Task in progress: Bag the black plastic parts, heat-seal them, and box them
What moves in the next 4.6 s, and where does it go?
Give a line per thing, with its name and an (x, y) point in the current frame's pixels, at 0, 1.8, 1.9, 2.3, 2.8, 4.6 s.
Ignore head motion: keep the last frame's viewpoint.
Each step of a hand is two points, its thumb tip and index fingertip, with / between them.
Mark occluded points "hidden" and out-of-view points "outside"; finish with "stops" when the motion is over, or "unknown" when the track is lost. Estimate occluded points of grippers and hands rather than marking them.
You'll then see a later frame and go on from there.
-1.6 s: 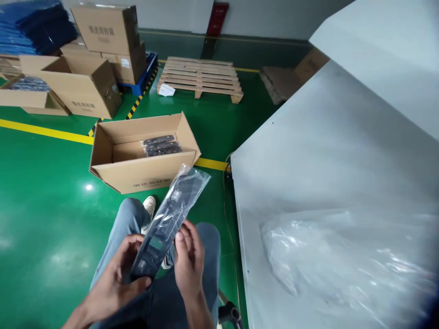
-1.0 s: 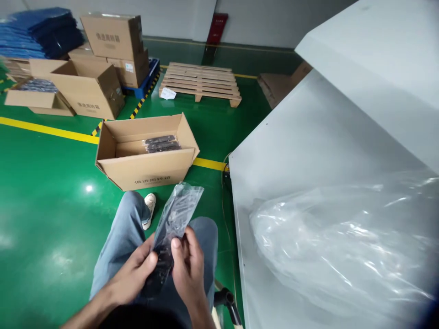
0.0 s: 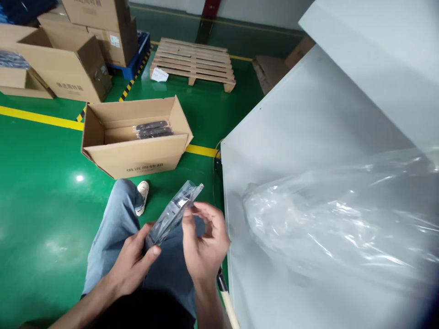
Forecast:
black plastic part: (169, 220) (132, 186) (133, 186) (140, 187) (127, 187) hidden
small clear plastic bag: (173, 215) (133, 179) (133, 179) (142, 181) (129, 185) hidden
left hand: (159, 242)/(162, 230) (129, 212)/(139, 200) (129, 212)/(139, 200) (135, 214)/(145, 206) (125, 208)/(130, 198) unknown
right hand: (188, 208)/(193, 201) (149, 226)/(147, 224) (150, 226)/(147, 224) (160, 221)/(155, 225) (150, 225)/(153, 222) (168, 202)/(174, 190)

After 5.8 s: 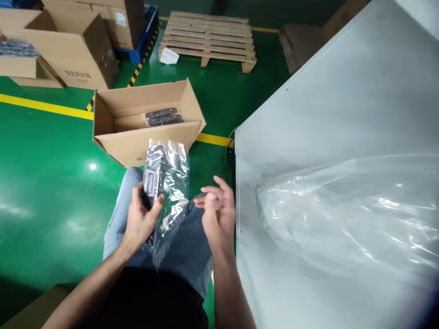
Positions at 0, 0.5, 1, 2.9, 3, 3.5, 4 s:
black plastic part: (152, 190) (142, 198) hidden (177, 213) (183, 213) (189, 206) (182, 210)
small clear plastic bag: (168, 196) (154, 198) hidden (188, 217) (193, 215) (197, 206) (192, 210)
left hand: (163, 194)/(152, 184) (142, 175)/(145, 177) unknown
right hand: (201, 190)/(204, 179) (167, 231)/(159, 230) (182, 215)/(176, 206) (195, 218)/(197, 224) (199, 218)/(200, 223) (194, 216)/(197, 222) (188, 225)/(192, 215)

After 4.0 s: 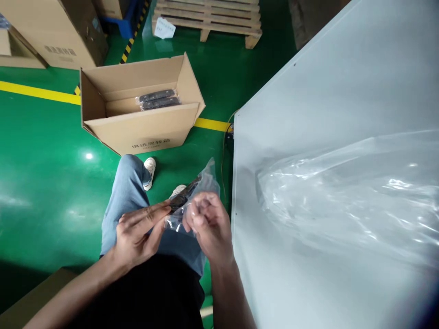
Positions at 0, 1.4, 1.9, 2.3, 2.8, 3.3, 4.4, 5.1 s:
black plastic part: (182, 197) (192, 196) (179, 200) (177, 197) (177, 228) (168, 204) (175, 207) (179, 236)
small clear plastic bag: (193, 196) (197, 190) (183, 194) (186, 195) (185, 221) (179, 208) (191, 208) (189, 224)
left hand: (166, 216)/(177, 207) (170, 209)/(177, 195) (174, 211)/(176, 204) (167, 207)/(168, 203) (182, 215)/(188, 215) (169, 198)/(170, 197) (180, 211)/(183, 199) (166, 200)/(161, 202)
right hand: (189, 213)/(192, 201) (197, 230)/(190, 203) (196, 228)/(191, 201) (209, 235)/(208, 207) (198, 257)/(186, 229) unknown

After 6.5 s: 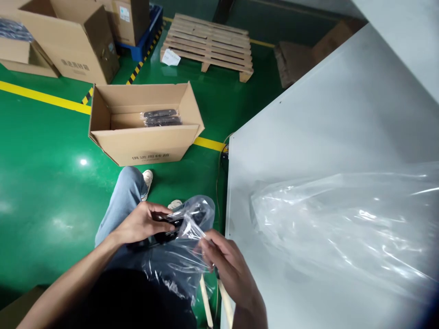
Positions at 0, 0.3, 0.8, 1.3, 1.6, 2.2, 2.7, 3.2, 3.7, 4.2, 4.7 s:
black plastic part: (167, 228) (167, 217) (180, 225) (186, 244) (186, 255) (181, 252) (180, 249) (168, 244) (165, 238) (141, 201) (136, 180)
small clear plastic bag: (182, 247) (185, 232) (198, 229) (204, 228) (201, 228) (201, 234) (195, 236) (196, 234) (195, 228) (181, 176) (182, 178)
left hand: (177, 228)/(177, 221) (173, 218)/(171, 210) (181, 231)/(179, 215) (186, 217)/(189, 220) (183, 208)/(181, 214) (184, 239)/(186, 216) (180, 212)/(183, 222) (159, 206)/(163, 214) (170, 223)/(167, 212) (136, 171)/(132, 161) (122, 149)/(112, 151)
right hand: (198, 234)/(199, 254) (199, 240)/(203, 216) (204, 223)/(199, 234) (210, 231)/(208, 250) (208, 229)/(208, 254) (215, 227)/(207, 253) (204, 231)/(198, 259) (217, 218)/(210, 240) (226, 221)/(218, 238) (231, 258)/(207, 175) (214, 177)/(211, 166)

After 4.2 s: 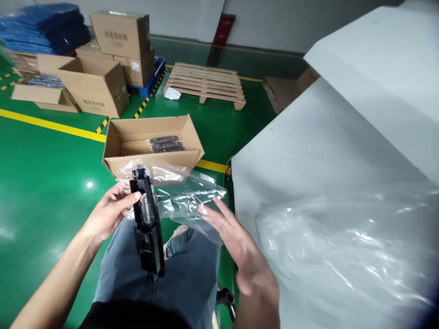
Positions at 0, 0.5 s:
black plastic part: (147, 222) (143, 203)
left hand: (144, 194)/(140, 186) (132, 175)/(123, 177)
right hand: (228, 275)/(205, 198) (210, 200)/(209, 190)

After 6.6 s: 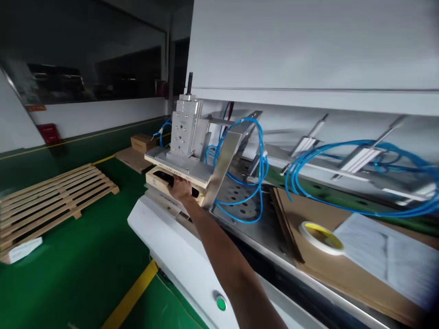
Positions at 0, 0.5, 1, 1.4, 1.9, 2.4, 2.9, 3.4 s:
black plastic part: (175, 182) (168, 182) (171, 290) (258, 321) outside outside outside outside
right hand: (167, 185)/(171, 179) (166, 187)/(165, 180) (155, 284)/(154, 278) outside outside outside outside outside

